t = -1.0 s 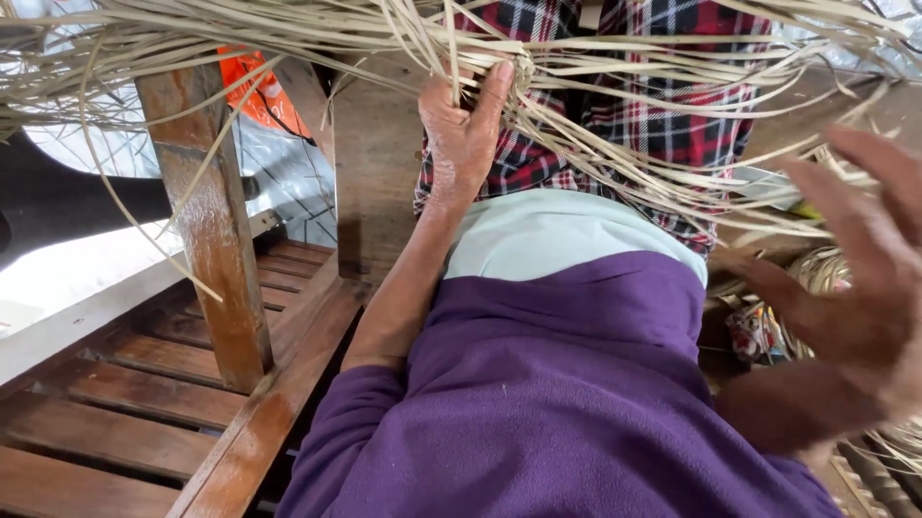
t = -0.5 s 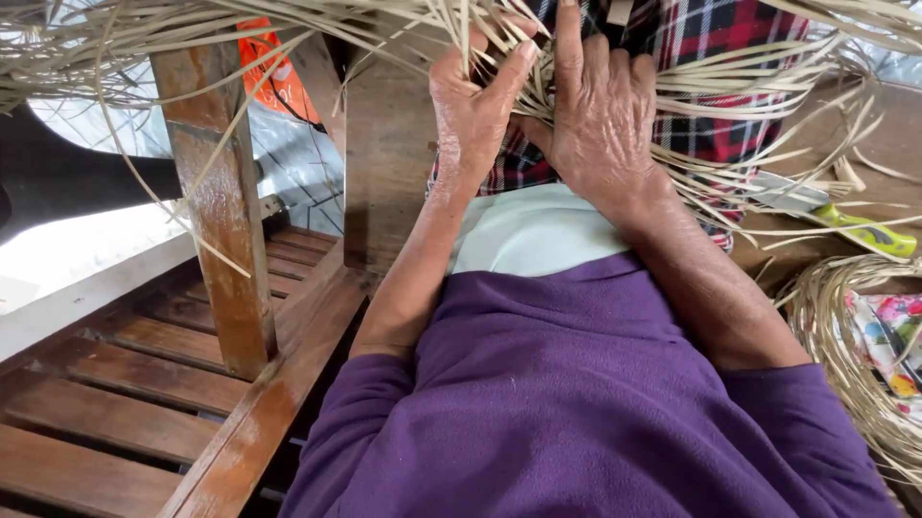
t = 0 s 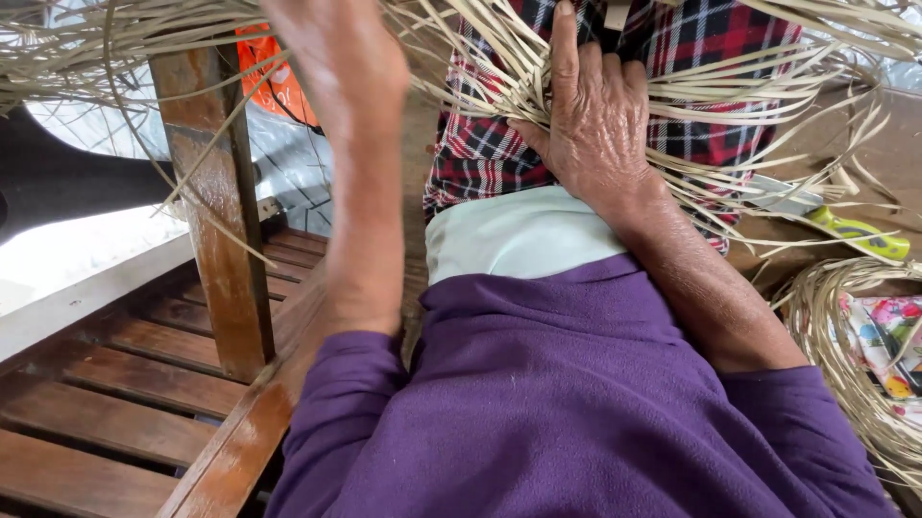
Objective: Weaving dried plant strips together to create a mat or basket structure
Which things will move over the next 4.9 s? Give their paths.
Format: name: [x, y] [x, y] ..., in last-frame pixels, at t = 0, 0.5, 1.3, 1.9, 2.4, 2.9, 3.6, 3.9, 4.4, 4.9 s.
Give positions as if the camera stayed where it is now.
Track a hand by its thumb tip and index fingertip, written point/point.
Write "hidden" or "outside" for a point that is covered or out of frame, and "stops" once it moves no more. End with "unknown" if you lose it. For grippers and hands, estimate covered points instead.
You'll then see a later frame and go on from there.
partly woven bundle of dried plant strips: [542, 89] [543, 84] [538, 79] [529, 90] [528, 89] [531, 90] [546, 99] [584, 96] stops
right hand: [510, 109]/[571, 11] [516, 104]/outside [503, 131]/[567, 14] [555, 121]/[557, 122] [568, 97]/[565, 77] [567, 87]/[568, 83] outside outside [883, 93]/[899, 113] [910, 81]/outside

